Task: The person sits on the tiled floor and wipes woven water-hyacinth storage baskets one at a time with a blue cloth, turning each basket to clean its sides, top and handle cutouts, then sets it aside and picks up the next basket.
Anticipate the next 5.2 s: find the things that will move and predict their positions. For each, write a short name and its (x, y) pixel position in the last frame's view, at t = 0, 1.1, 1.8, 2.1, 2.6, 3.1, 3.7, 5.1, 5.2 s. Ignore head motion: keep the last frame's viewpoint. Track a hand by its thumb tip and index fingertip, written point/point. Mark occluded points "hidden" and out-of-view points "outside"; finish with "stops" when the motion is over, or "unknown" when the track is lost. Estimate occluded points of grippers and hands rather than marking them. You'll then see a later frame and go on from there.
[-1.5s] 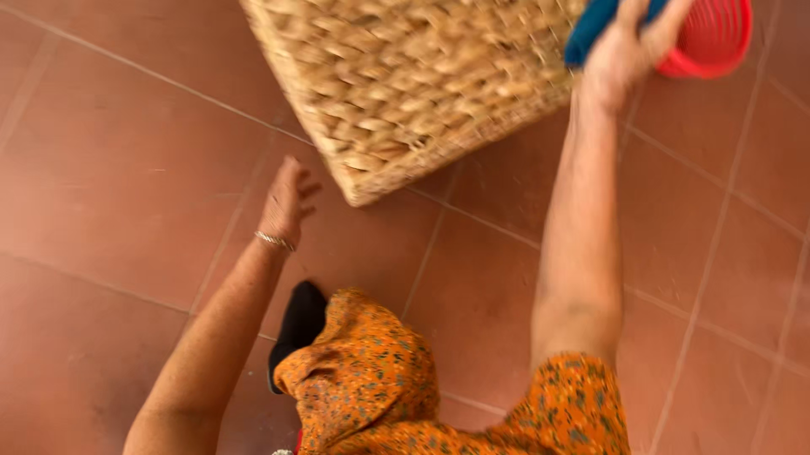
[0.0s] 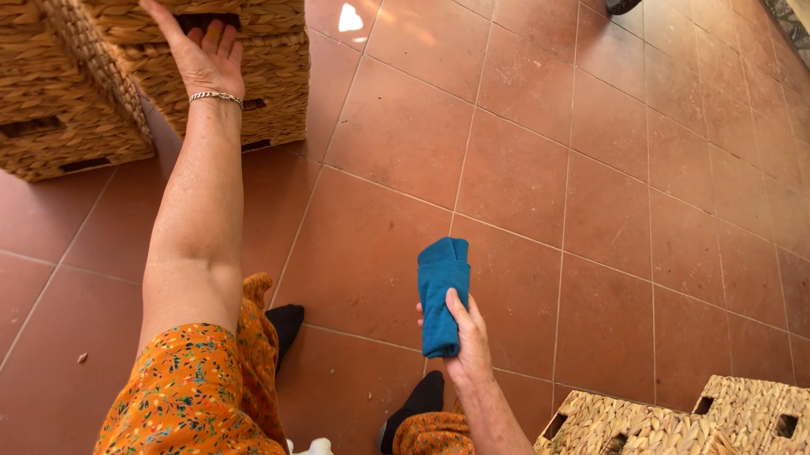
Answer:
blue cloth: (443, 293) (470, 297) (565, 368) (542, 329) (487, 333) (531, 284) (469, 293) (412, 370) (468, 317)
woven water-hyacinth basket: (202, 18) hidden (443, 324) (457, 333) (454, 332) (452, 329) (457, 334) (468, 327) (463, 334)
right hand: (453, 292)/(442, 283) (481, 299)/(473, 291) (564, 372)/(578, 357) (527, 346)/(555, 331) (480, 374)/(493, 350) (526, 307)/(543, 290) (489, 318)/(488, 299) (451, 398)/(442, 370) (494, 344)/(491, 321)

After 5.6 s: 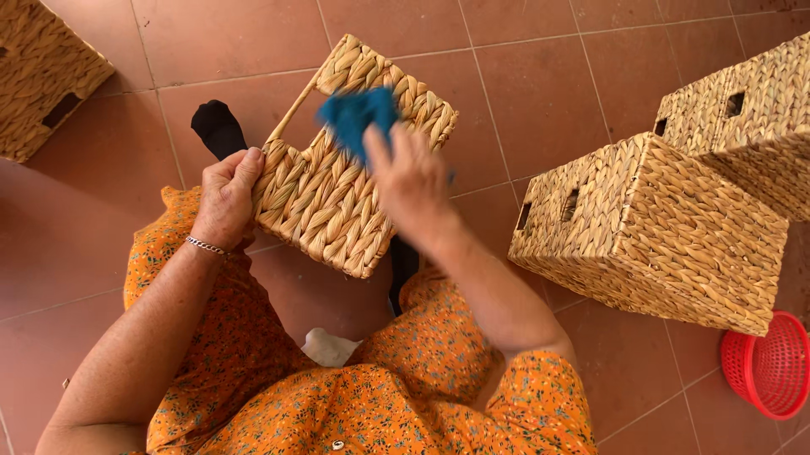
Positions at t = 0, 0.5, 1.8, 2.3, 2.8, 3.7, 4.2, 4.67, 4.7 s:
blue cloth: (362, 120) (404, 80) (296, 227) (392, 77) (354, 97) (374, 42) (285, 161) (358, 57) (345, 71)
woven water-hyacinth basket: (354, 158) (353, 161) (359, 144) (338, 167) (349, 151) (340, 158) (358, 139) stops
left hand: (255, 151)/(273, 168) (263, 157)/(281, 168) (277, 138)/(297, 151) (278, 130)/(298, 143) (284, 117)/(301, 131) (280, 110)/(303, 128) (265, 98)/(298, 132) (275, 95)/(301, 115) (275, 93)/(301, 117)
right hand: (379, 156)/(376, 130) (412, 107)/(416, 82) (348, 233)/(320, 210) (396, 117)/(396, 86) (378, 127)/(368, 90) (386, 77)/(383, 38) (335, 182)/(294, 153) (376, 102)/(368, 62) (365, 119)/(354, 79)

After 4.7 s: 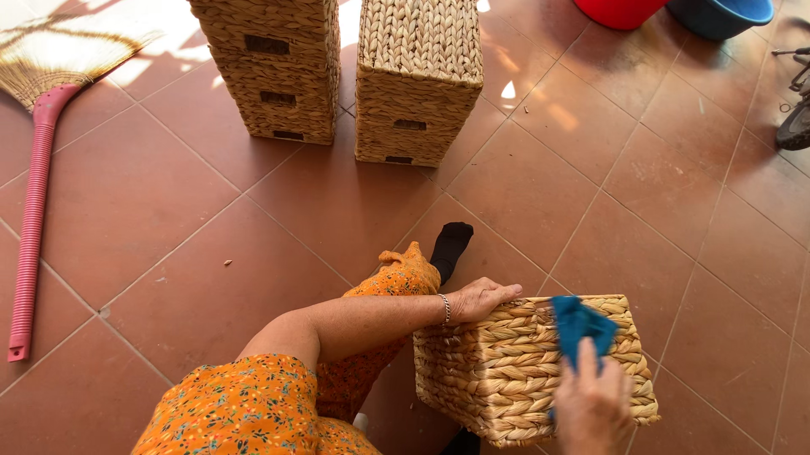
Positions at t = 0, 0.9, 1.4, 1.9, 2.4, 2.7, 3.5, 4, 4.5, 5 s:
blue cloth: (582, 331) (514, 342) (646, 355) (509, 381) (544, 382) (462, 410) (488, 369) (581, 382) (624, 408) outside
woven water-hyacinth basket: (532, 367) (541, 366) (526, 380) (546, 392) (535, 390) (545, 386) (548, 403) (533, 397) (520, 396) (487, 411)
left hand: (519, 290)/(511, 310) (522, 295)/(514, 315) (520, 311)/(516, 334) (499, 323)/(495, 341) (485, 315)/(482, 330) (487, 319)/(488, 334) (487, 319)/(471, 345) (487, 324)/(483, 342) (469, 338)/(464, 351) (492, 328)/(485, 351)
right hand: (563, 369)/(584, 342) (513, 385)/(527, 352) (625, 377)/(653, 363) (524, 428)/(533, 399) (533, 421)/(550, 403) (483, 450)/(489, 420) (503, 411)/(512, 388) (566, 409)/(583, 398) (616, 434)/(633, 425) outside

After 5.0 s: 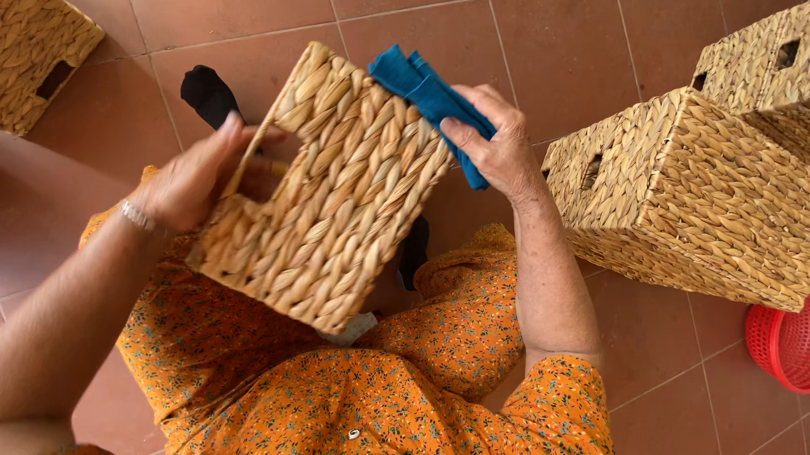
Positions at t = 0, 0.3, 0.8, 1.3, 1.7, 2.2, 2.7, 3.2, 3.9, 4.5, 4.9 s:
blue cloth: (433, 104) (436, 114) (409, 167) (323, 229) (403, 81) (304, 232) (362, 117) (354, 123) (313, 221) (364, 164) (361, 163)
woven water-hyacinth basket: (327, 187) (315, 198) (393, 131) (382, 146) (381, 156) (362, 173) (360, 179) (363, 182) (374, 168) (362, 170) (360, 167)
left hand: (239, 121)/(284, 143) (301, 74)/(312, 100) (309, 174)/(316, 181) (281, 209)/(297, 214) (299, 208)/(310, 222) (269, 215)/(273, 217) (263, 215)/(268, 227) (251, 217)/(269, 223) (281, 216)/(292, 223) (285, 225)/(286, 222) (277, 218)/(268, 216)
right hand: (441, 122)/(445, 91) (455, 131)/(452, 105) (424, 176)/(425, 147) (350, 237)/(322, 219) (404, 113)/(406, 78) (347, 242)/(319, 227) (376, 150)/(368, 122) (383, 145)/(372, 117) (348, 244)/(329, 216) (373, 196)/(377, 164) (370, 195)/(374, 163)

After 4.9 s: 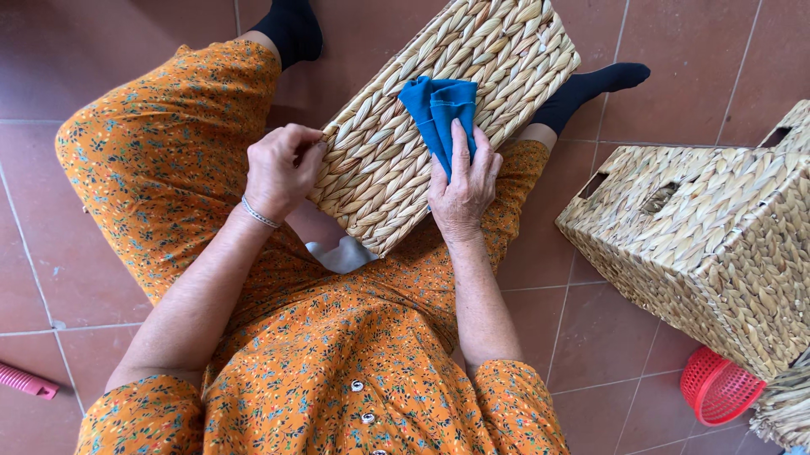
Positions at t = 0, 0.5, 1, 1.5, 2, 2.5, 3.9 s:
blue cloth: (440, 114) (438, 112) (361, 189) (483, 5) (451, 94) (341, 215) (491, 41)
woven water-hyacinth basket: (437, 118) (434, 118) (438, 116) (423, 125) (418, 129) (417, 116) (410, 127)
left hand: (324, 142)/(315, 137) (312, 139)/(304, 136) (333, 128)/(322, 139) (317, 127)/(309, 141) (312, 128)/(305, 138) (304, 123)/(303, 136) (296, 114)/(308, 136)
right hand: (435, 151)/(457, 120) (432, 152)/(454, 121) (388, 206)/(382, 181) (469, 45)/outside (481, 130)/(472, 98) (378, 236)/(360, 213) (487, 73)/(501, 30)

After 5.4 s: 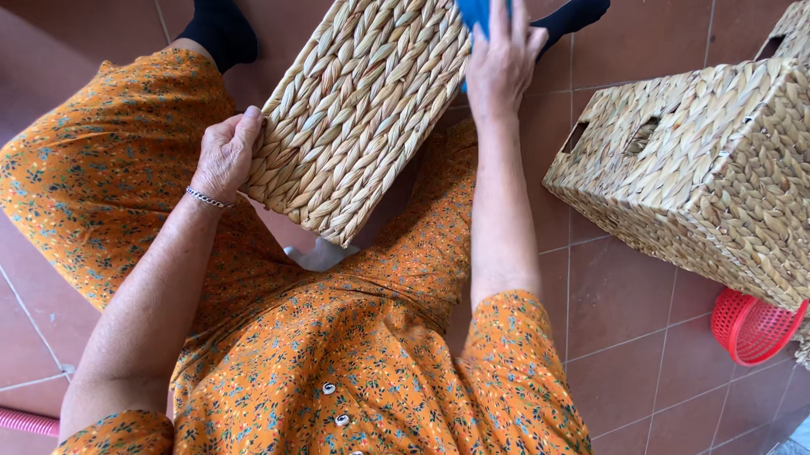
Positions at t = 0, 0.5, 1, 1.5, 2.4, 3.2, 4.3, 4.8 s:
blue cloth: (478, 15) (291, 222) (437, 11) (371, 64) (420, 20) (354, 142) (482, 17) (325, 201)
right hand: (471, 28)/outside (337, 232)/(306, 217) (432, 42)/outside (404, 89)/(398, 54) (445, 56)/(438, 23) (400, 161)/(379, 146) (478, 17)/outside (369, 203)/(354, 185)

